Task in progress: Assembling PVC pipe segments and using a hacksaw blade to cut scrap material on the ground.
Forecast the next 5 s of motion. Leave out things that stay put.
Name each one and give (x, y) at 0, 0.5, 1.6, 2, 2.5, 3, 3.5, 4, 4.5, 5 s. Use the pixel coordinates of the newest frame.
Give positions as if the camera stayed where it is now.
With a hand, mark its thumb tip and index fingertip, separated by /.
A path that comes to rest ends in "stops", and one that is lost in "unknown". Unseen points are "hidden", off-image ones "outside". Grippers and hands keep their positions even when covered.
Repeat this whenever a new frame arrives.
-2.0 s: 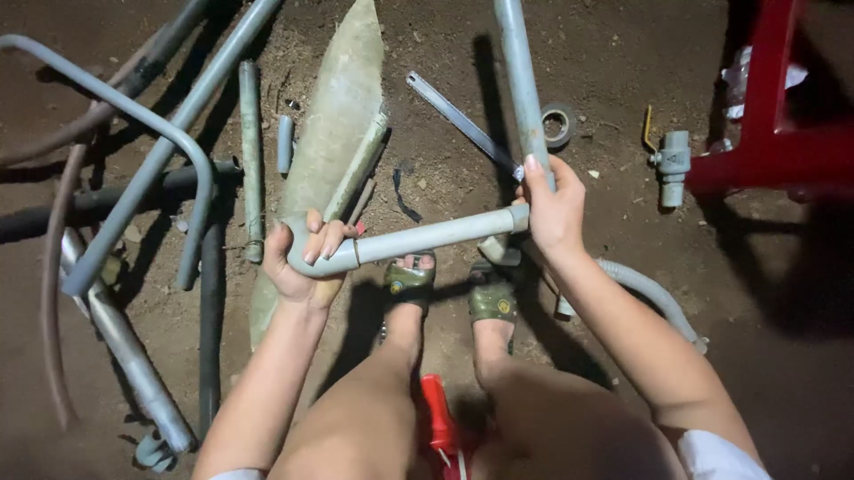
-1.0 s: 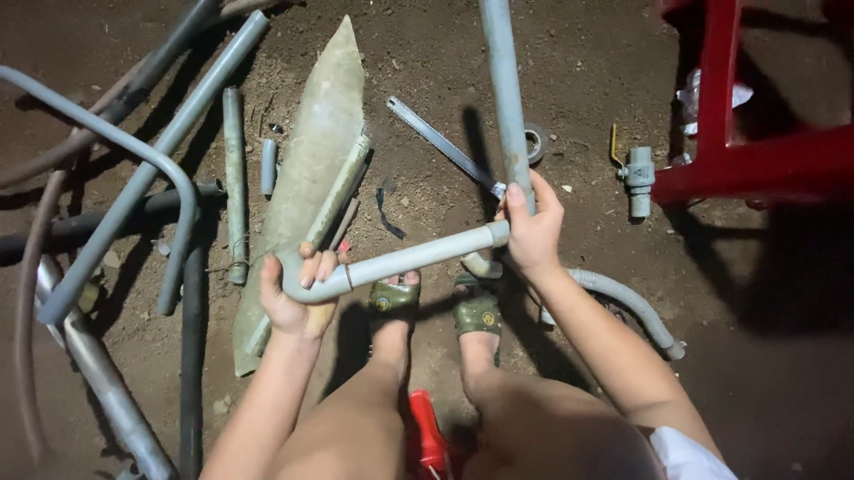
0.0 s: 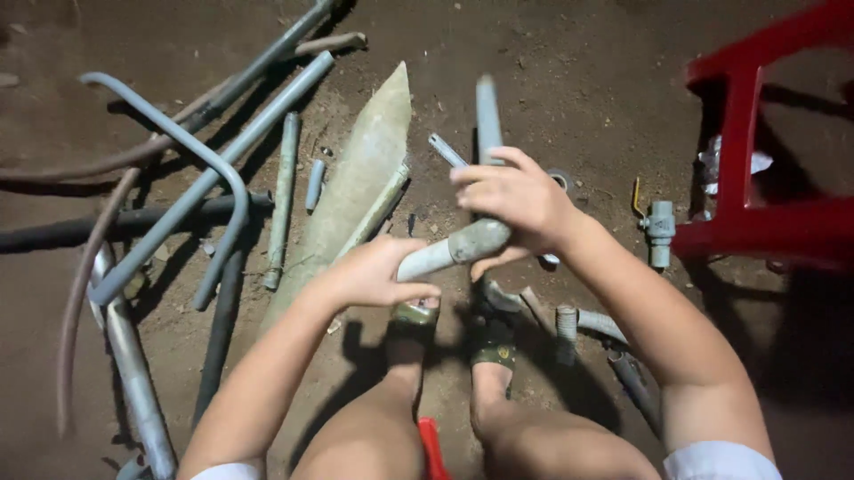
gray PVC pipe assembly with elbows: (480, 239) (487, 234) (510, 326) (518, 289) (518, 242) (528, 169) (493, 123) (585, 144) (505, 134) (431, 127)
left hand: (431, 293)/(422, 274) (408, 263)/(409, 232) (396, 259)/(396, 273) (402, 218)/(397, 218) (386, 200)/(397, 188) (404, 186)/(408, 154) (384, 163)/(387, 129) (338, 173)/(353, 71) (352, 185)/(325, 147) (306, 178)/(282, 166)
right hand: (480, 277)/(457, 202) (458, 293)/(493, 227) (501, 346)/(530, 311) (489, 331)/(527, 289) (486, 287)/(524, 261) (505, 208)/(544, 187) (472, 121)/(500, 132) (586, 121)/(574, 148) (497, 225)/(501, 215) (486, 265)/(500, 270)

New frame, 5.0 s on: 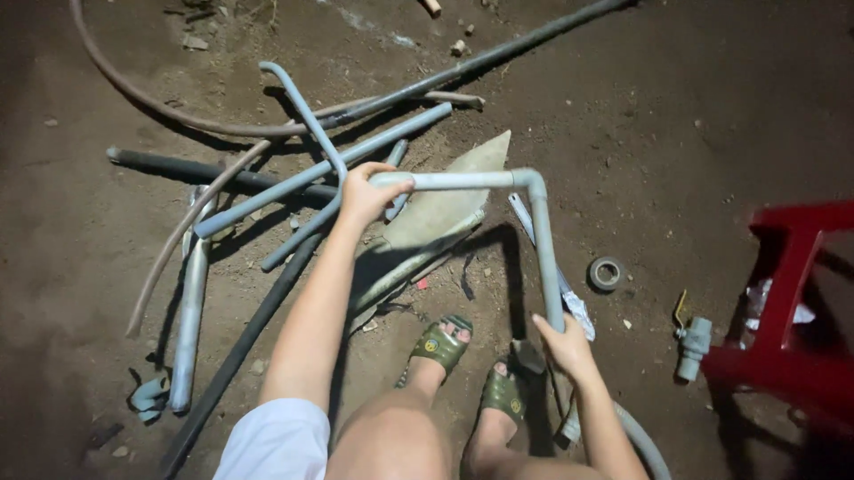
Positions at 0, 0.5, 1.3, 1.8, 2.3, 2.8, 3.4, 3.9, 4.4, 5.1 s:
gray PVC pipe assembly with elbows: (530, 180) (530, 160) (547, 183) (531, 159) (650, 152) (667, 122) (645, 124) (645, 127) (687, 147) (601, 218)
left hand: (410, 188)/(392, 172) (406, 171)/(389, 170) (482, 204)/(468, 191) (483, 201)/(469, 178) (338, 249)/(328, 252) (342, 267)/(333, 270) (333, 266)/(326, 269) (331, 257)/(326, 261) (322, 246)/(317, 248) (326, 229)/(334, 233)
right hand: (535, 321)/(545, 331) (540, 298)/(551, 299) (600, 318)/(621, 315) (614, 302)/(639, 291) (589, 302)/(601, 309) (574, 281)/(580, 286) (569, 277)/(580, 283) (574, 292)/(589, 294) (601, 291)/(605, 305) (640, 298)/(627, 301)

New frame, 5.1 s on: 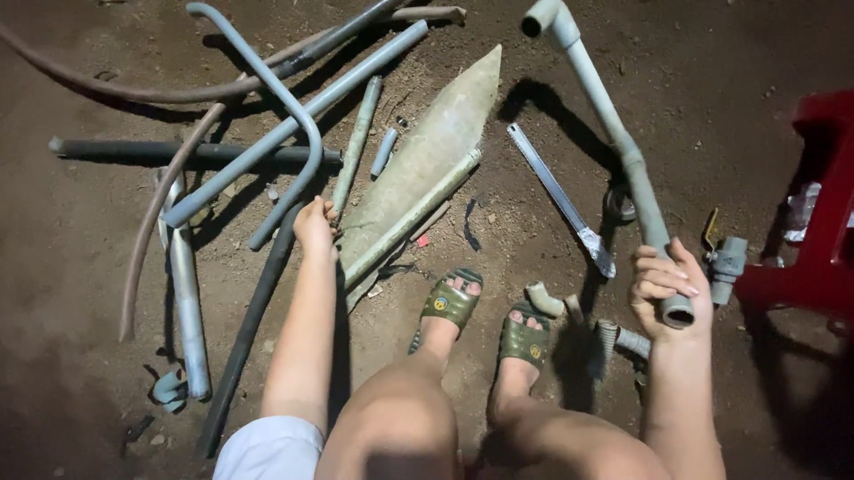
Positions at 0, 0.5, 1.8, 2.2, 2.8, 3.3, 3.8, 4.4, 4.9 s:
gray PVC pipe assembly with elbows: (630, 153) (589, 108) (789, 119) (790, 149) (780, 173) (668, 21) (774, 63) outside (562, 106)
left hand: (315, 199)/(326, 201) (315, 200)/(322, 203) (323, 203)/(329, 207) (321, 204)/(328, 209) (320, 207)/(328, 212) (321, 211)/(327, 216) (319, 217)/(323, 222) (341, 210)/(337, 210) (476, 168)/(456, 145)
right hand: (678, 245)/(663, 250) (615, 228)/(599, 234) (617, 211)/(632, 215) (616, 196)/(630, 220) (613, 186)/(623, 212) (608, 217)/(613, 216) (649, 204)/(659, 198) (666, 185)/(676, 186) (600, 295)/(607, 272)

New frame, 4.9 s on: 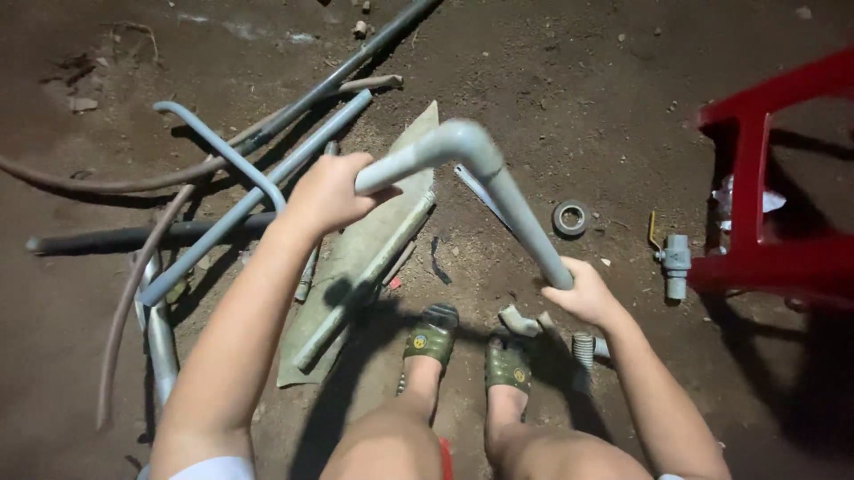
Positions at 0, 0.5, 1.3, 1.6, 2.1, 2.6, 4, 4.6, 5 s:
gray PVC pipe assembly with elbows: (463, 139) (436, 159) (405, 152) (667, 39) (695, 176) (567, 131) (523, 173) (525, 174) (567, 147)
short stained greenish-gray pipe: (308, 267) (308, 267) (308, 267) (308, 267) (308, 267) (308, 267) (288, 209) (300, 209) (352, 212)
left hand: (395, 199)/(376, 183) (370, 208)/(356, 198) (387, 192)/(362, 165) (323, 184)/(284, 169) (260, 264)/(255, 269) (263, 307)/(245, 301) (305, 276)/(288, 264) (304, 277)/(291, 268) (337, 289)/(317, 278)
right hand: (542, 298)/(544, 277) (552, 232)/(568, 217) (575, 208)/(568, 201) (601, 207)/(601, 209) (590, 231)/(597, 232) (523, 272)/(525, 274) (509, 258)/(514, 262) (512, 259)/(514, 260) (531, 236)/(536, 242)

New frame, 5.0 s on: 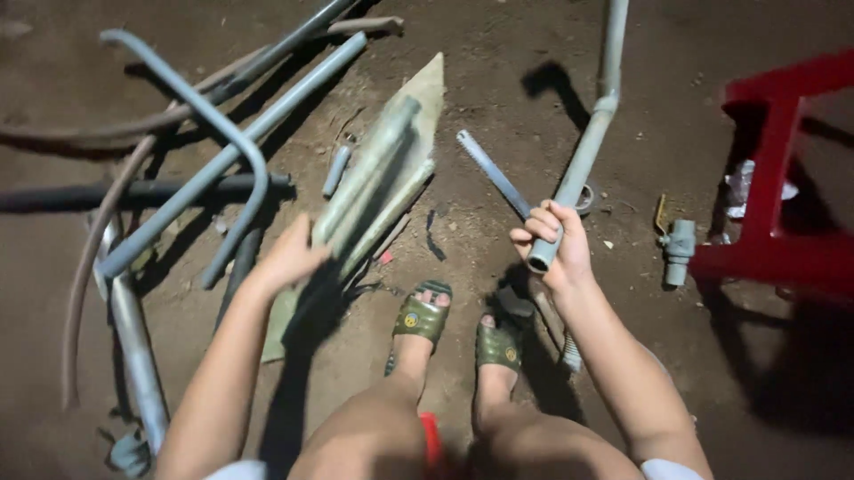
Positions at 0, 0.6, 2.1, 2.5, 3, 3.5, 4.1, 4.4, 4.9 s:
gray PVC pipe assembly with elbows: (607, 104) (797, 67) (829, 58) (682, 115) (627, 102) (605, 123) (600, 123) stops
short stained greenish-gray pipe: (363, 173) (436, 277) (402, 269) (299, 191) (307, 180) (298, 193) stops
left hand: (338, 253)/(315, 240) (353, 333)/(352, 300) (341, 325)/(335, 297) (290, 263)/(268, 258) (282, 250)/(268, 243) (222, 276)/(196, 268) (236, 260)/(208, 243) (234, 232)/(216, 215) (150, 245)/(110, 217)
right hand: (553, 204)/(559, 211) (607, 164)/(611, 169) (597, 168)/(606, 181) (576, 200)/(579, 204) (549, 212)/(553, 217) (542, 219)/(539, 222) stops

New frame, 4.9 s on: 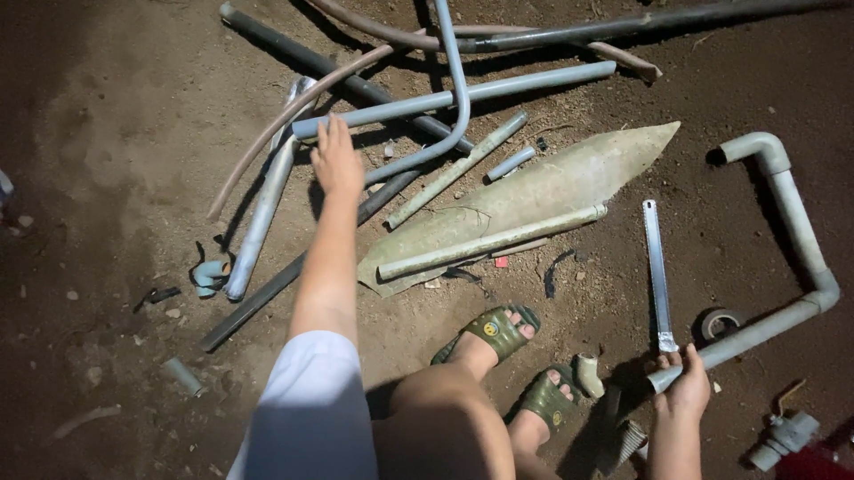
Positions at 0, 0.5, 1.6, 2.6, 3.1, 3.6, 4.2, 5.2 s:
gray PVC pipe assembly with elbows: (826, 296) (838, 309) outside outside outside outside outside outside
long straight blue-gray PVC pipe: (454, 99) (460, 113) hidden hidden hidden (520, 309) (566, 167) (551, 179)
right hand: (694, 349)/(687, 349) (701, 352)/(694, 361) (752, 352)/(751, 366) outside outside outside (751, 347)/(755, 358) (678, 171)/(692, 162)

